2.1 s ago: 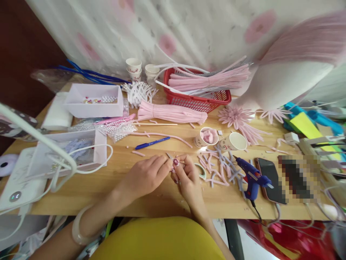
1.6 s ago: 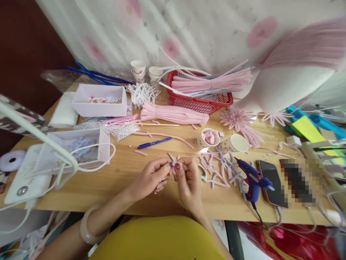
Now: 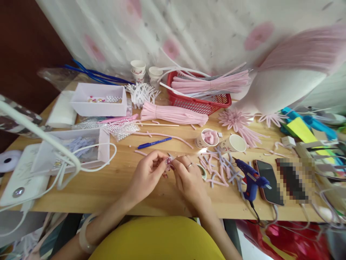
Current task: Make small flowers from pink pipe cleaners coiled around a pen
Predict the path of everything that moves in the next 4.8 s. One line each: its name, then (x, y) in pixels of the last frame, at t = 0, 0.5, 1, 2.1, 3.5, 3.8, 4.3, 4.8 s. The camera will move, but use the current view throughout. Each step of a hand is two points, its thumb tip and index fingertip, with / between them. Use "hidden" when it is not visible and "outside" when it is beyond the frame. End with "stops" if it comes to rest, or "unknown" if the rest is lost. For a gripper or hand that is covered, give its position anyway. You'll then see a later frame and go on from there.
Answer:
small pink pipe cleaner flower: (169, 162) (173, 164) (171, 164) (175, 164) (172, 167) (173, 172) (172, 170) (174, 165)
left hand: (170, 159)/(169, 163) (168, 162)/(172, 165) (172, 157)/(172, 162) (172, 160)/(172, 156) (173, 160)/(171, 168) (174, 164)/(173, 175) (175, 172)/(173, 179) (175, 165)/(174, 170)
right hand: (175, 166)/(166, 163) (173, 160)/(176, 173) (174, 162)/(172, 174) (177, 169)/(176, 179) (175, 164)/(174, 177) (180, 160)/(181, 176) (176, 162)/(177, 173) (182, 159)/(179, 170)

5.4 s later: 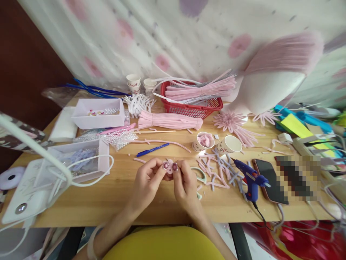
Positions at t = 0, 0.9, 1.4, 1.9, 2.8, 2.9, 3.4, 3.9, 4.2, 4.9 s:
left hand: (169, 164)/(169, 173) (169, 163)/(170, 174) (171, 164)/(171, 174) (168, 161)/(168, 171) (168, 170)/(169, 177) (170, 172)/(169, 178) (170, 169)/(168, 177) (168, 167)/(168, 178) (165, 165)/(165, 179) (164, 160)/(167, 170)
right hand: (174, 167)/(173, 176) (174, 166)/(172, 179) (174, 166)/(173, 178) (173, 165)/(171, 177) (173, 164)/(170, 178) (174, 165)/(169, 178) (173, 165)/(168, 179) (173, 166)/(170, 181) (171, 169)/(167, 184) (175, 162)/(172, 169)

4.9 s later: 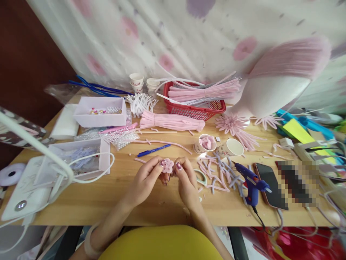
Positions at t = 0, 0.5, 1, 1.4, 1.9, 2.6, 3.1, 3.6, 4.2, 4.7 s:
small pink pipe cleaner flower: (168, 166) (163, 170) (164, 183) (168, 191) (168, 189) (160, 175) (157, 168) (169, 179) stops
pale green-handled scissors: (200, 176) (200, 176) (200, 176) (200, 176) (200, 176) (183, 174) (191, 173) (183, 188) (181, 190) (185, 182)
left hand: (166, 162)/(169, 172) (164, 167)/(165, 167) (170, 183)/(167, 186) (171, 191)/(173, 188) (174, 193)/(170, 194) (154, 174)/(157, 175) (150, 170)/(156, 169) (162, 178)/(164, 180) (164, 177)/(167, 181) (163, 176)/(170, 180)
right hand: (177, 165)/(173, 172) (176, 173)/(167, 170) (173, 184)/(169, 189) (172, 195)/(171, 195) (173, 193)/(171, 197) (191, 190)/(191, 178) (196, 185)/(196, 177) (183, 220)/(179, 187) (174, 202)/(179, 189) (178, 187)/(186, 185)

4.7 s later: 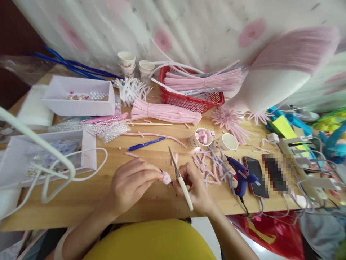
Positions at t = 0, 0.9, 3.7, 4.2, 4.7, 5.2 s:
small pink pipe cleaner flower: (166, 178) (211, 132) hidden hidden hidden hidden
pale green-handled scissors: (179, 176) (171, 182) (167, 177) stops
left hand: (158, 174)/(165, 179) (211, 135)/(209, 133) unknown
right hand: (172, 183)/(180, 181) (174, 187)/(172, 176) unknown

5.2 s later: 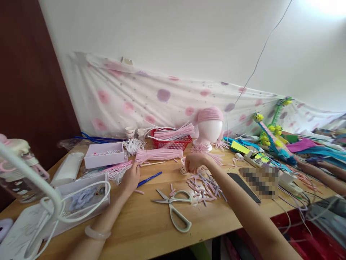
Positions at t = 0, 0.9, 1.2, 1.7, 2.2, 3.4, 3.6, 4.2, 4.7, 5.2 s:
blue pen: (150, 179) (150, 179) (150, 179) (154, 174) (152, 171) (158, 181) (156, 179) (150, 167) (154, 182) (164, 184)
single long pink pipe cleaner: hidden hidden (124, 144) (162, 150) (165, 162) (154, 187) (152, 184) (149, 170) (160, 185) (162, 184)
left hand: (138, 167)/(142, 167) (137, 161)/(136, 161) (127, 160)/(129, 155) (154, 175)/(154, 174) (147, 177)/(147, 177) (155, 189)/(157, 185) (154, 185)/(156, 183) (150, 173)/(148, 170) (162, 184)/(162, 182) (163, 186)/(160, 186)

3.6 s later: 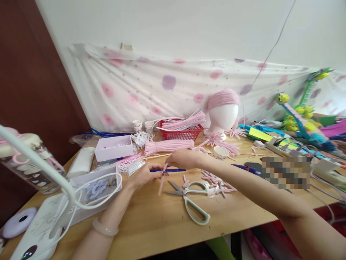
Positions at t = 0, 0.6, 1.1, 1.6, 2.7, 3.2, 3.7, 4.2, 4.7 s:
blue pen: (168, 170) (160, 159) (166, 174) (177, 175) (175, 176) (182, 182) (173, 167) (174, 170) (175, 171)
single long pink pipe cleaner: (163, 176) (160, 161) (173, 176) (174, 174) (175, 176) (180, 181) (173, 167) (174, 170) (175, 171)
left hand: (166, 176)/(168, 174) (161, 164)/(159, 161) (175, 174)/(174, 173) (176, 176)/(172, 177) (177, 178)/(177, 175) (180, 186)/(178, 180) (173, 169)/(171, 167) (173, 173)/(170, 169) (173, 173)/(176, 168)
right hand: (170, 164)/(169, 169) (166, 163)/(164, 171) (175, 178)/(179, 186) (178, 170)/(180, 175) (185, 176)/(187, 181) (184, 177)/(183, 181) (177, 170)/(176, 177) (179, 175)/(176, 179) (177, 178)/(179, 185)

